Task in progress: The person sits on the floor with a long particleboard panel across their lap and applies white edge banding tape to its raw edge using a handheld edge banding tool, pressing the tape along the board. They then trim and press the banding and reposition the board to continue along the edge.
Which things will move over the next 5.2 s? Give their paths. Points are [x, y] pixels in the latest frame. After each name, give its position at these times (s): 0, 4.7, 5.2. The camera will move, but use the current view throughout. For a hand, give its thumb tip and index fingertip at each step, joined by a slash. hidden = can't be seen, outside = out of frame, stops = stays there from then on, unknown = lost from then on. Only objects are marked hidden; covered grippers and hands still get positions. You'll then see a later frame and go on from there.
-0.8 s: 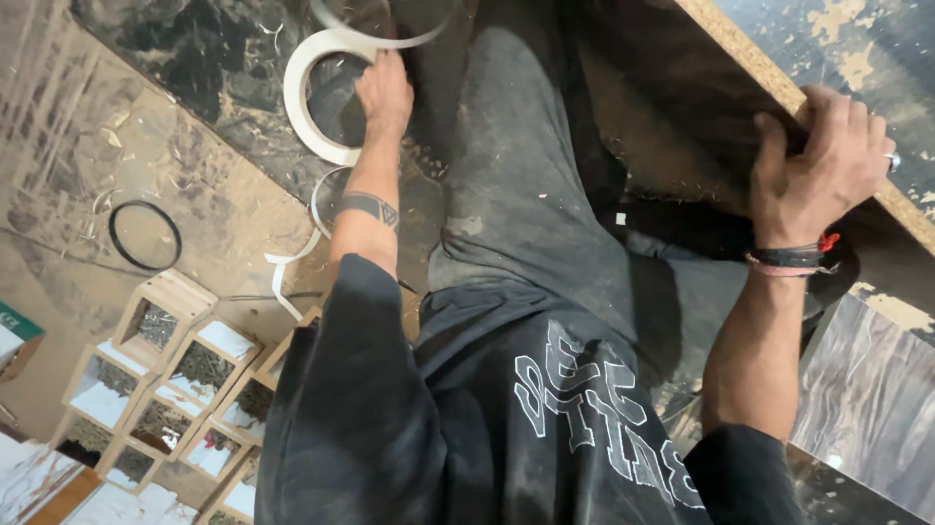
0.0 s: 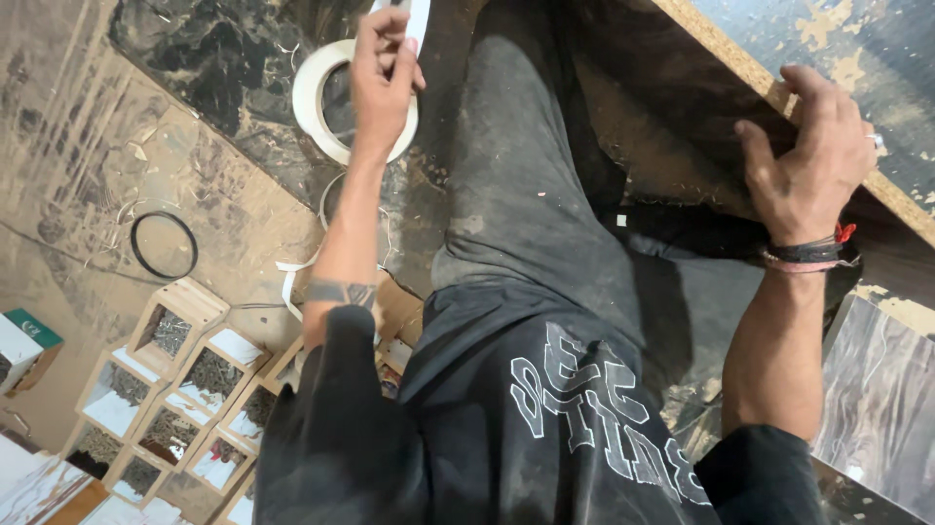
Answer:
long dark laminated particleboard panel: [730, 109] [715, 135] [722, 147]
white edge banding strip: [418, 22] [807, 161] [766, 170]
left hand: [413, 38]/[404, 16] [743, 98]/[780, 91] [676, 77]/[727, 53]

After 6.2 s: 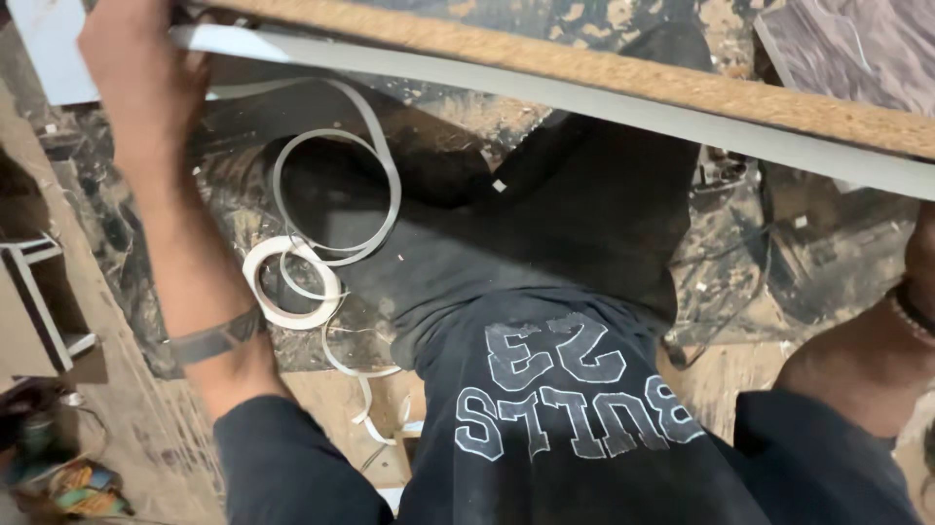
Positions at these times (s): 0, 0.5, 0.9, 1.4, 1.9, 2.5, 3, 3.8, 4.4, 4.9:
long dark laminated particleboard panel: [541, 76] [558, 55] [667, 25] [759, 71] [681, 55] [683, 61] [673, 57] outside outside [590, 54]
white edge banding strip: [497, 85] [700, 168] outside outside [854, 38] [840, 44] [842, 47] outside outside [681, 59]
metal iron with black handle: [720, 178] [720, 178] [720, 178] [720, 178] [720, 178] [720, 178] [720, 178] [720, 178] [720, 178] [707, 141]
left hand: [195, 41]/[179, 8] [613, 127]/outside [878, 130]/outside outside outside outside outside outside/[934, 19] [792, 119]/[774, 100] [777, 136]/[769, 125]
right hand: [887, 184]/[890, 172] outside outside outside [771, 127]/[783, 102] [742, 130]/[757, 100] [749, 125]/[766, 96] [733, 126]/[749, 104] [728, 125]/[741, 104] [739, 105]/[735, 108]

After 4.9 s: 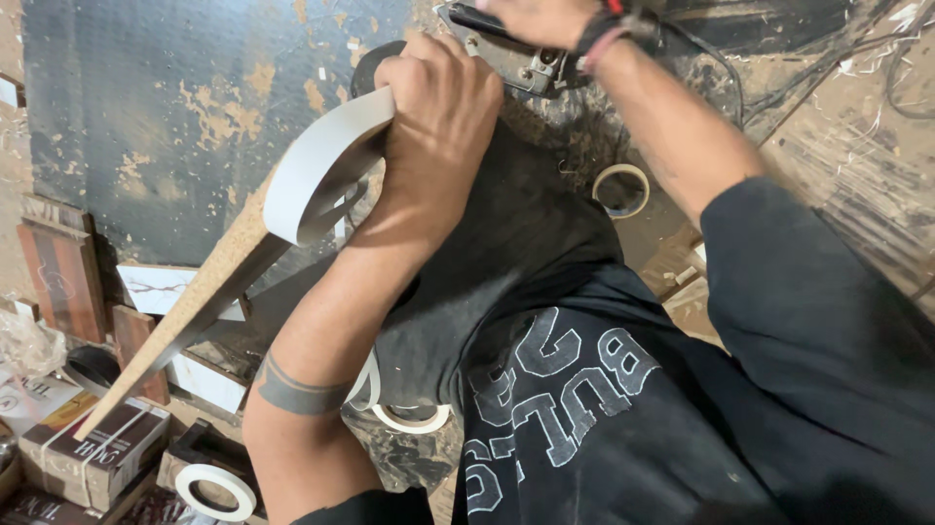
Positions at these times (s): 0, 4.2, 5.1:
long dark laminated particleboard panel: [248, 255] [186, 309] [154, 332]
white edge banding strip: [314, 160] [203, 161] [243, 164]
metal iron with black handle: [511, 47] hidden [443, 64]
left hand: [451, 83]/[437, 84] [235, 149]/[174, 123] [271, 149]/[258, 143]

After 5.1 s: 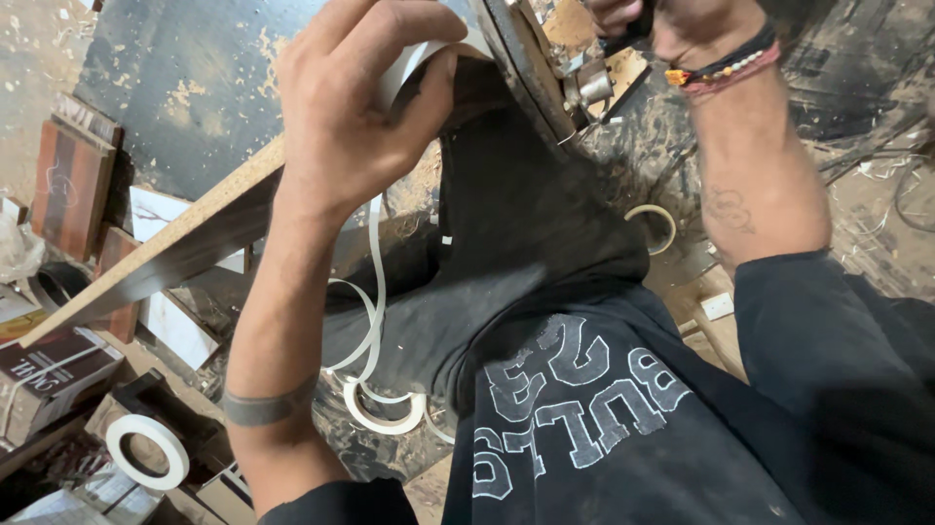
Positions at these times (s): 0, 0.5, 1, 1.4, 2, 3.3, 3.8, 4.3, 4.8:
long dark laminated particleboard panel: [270, 197] [245, 211] [214, 228] [215, 224] hidden [225, 206] [267, 179] [258, 189] [211, 215]
white edge banding strip: [409, 61] [400, 47] [358, 69] [363, 53] hidden [395, 8] [384, 24] [378, 29] [385, 23]
metal iron with black handle: [562, 51] [545, 47] [548, 37] [564, 22] outside outside [591, 41] [586, 37] [559, 1]
left hand: [432, 58]/[439, 41] [431, 46]/[386, 12] [407, 54]/[395, 42] [410, 42]/[398, 21] unknown

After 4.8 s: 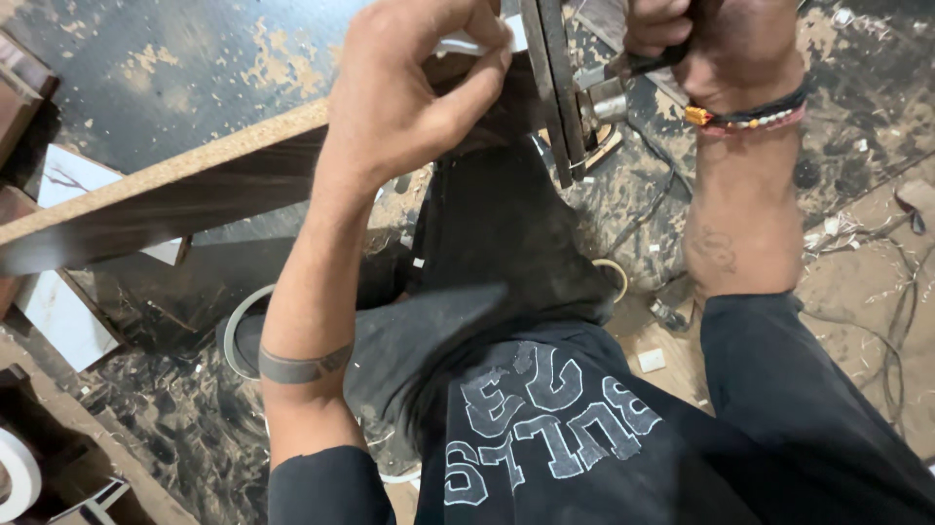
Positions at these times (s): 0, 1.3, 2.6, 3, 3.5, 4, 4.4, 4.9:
long dark laminated particleboard panel: [256, 175] [198, 210] [198, 206] [208, 211] [221, 193] [239, 199] [258, 194] [264, 193]
white edge banding strip: [475, 41] [486, 46] [486, 43] [485, 48] [484, 40] [482, 47] [485, 49] [499, 48]
metal iron with black handle: [592, 66] [619, 33] [663, 11] [585, 77] [590, 100] [656, 29] [591, 115] [581, 130]
left hand: [485, 62]/[489, 40] [496, 70]/[479, 56] [496, 67]/[479, 52] [497, 66]/[481, 55] [495, 52]/[483, 48] [495, 60]/[484, 52] [496, 58]/[489, 52] [506, 64]/[488, 55]
right hand: outside/[701, 18] outside outside outside/[611, 29] [641, 30]/[610, 63] outside [625, 28]/[606, 72] [563, 72]/[567, 88]

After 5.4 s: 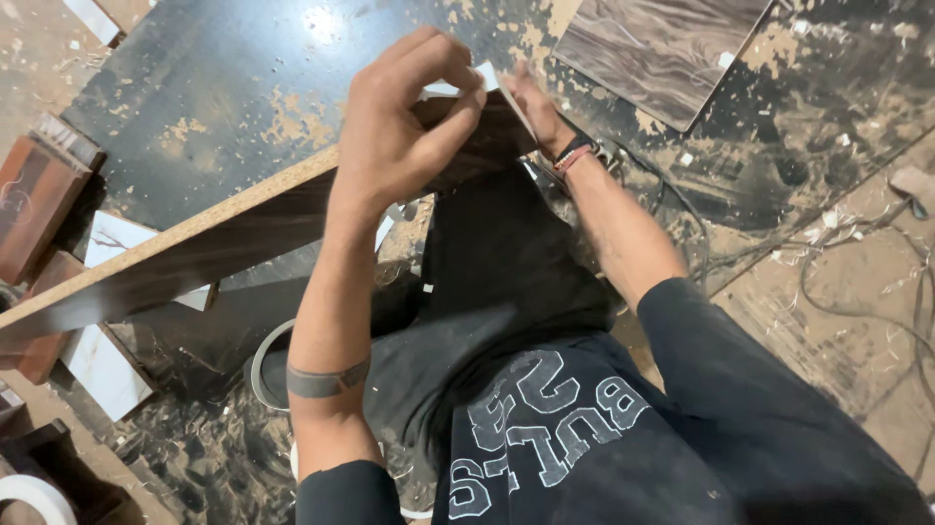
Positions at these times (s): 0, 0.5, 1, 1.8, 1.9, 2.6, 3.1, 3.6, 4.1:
long dark laminated particleboard panel: [263, 222] [217, 244] [207, 249] [197, 242] [199, 241] [205, 232] [213, 230] [216, 224] [223, 223]
white edge banding strip: [467, 80] [468, 69] [464, 70] [439, 79] [450, 76] [490, 88] [435, 81] [481, 78] [463, 75]
right hand: [529, 55]/[479, 75] [510, 18]/[433, 16] [504, 37]/[453, 3] [493, 52]/outside [507, 14]/outside [516, 82]/[476, 98] [490, 1]/outside [532, 64]/[481, 80] outside

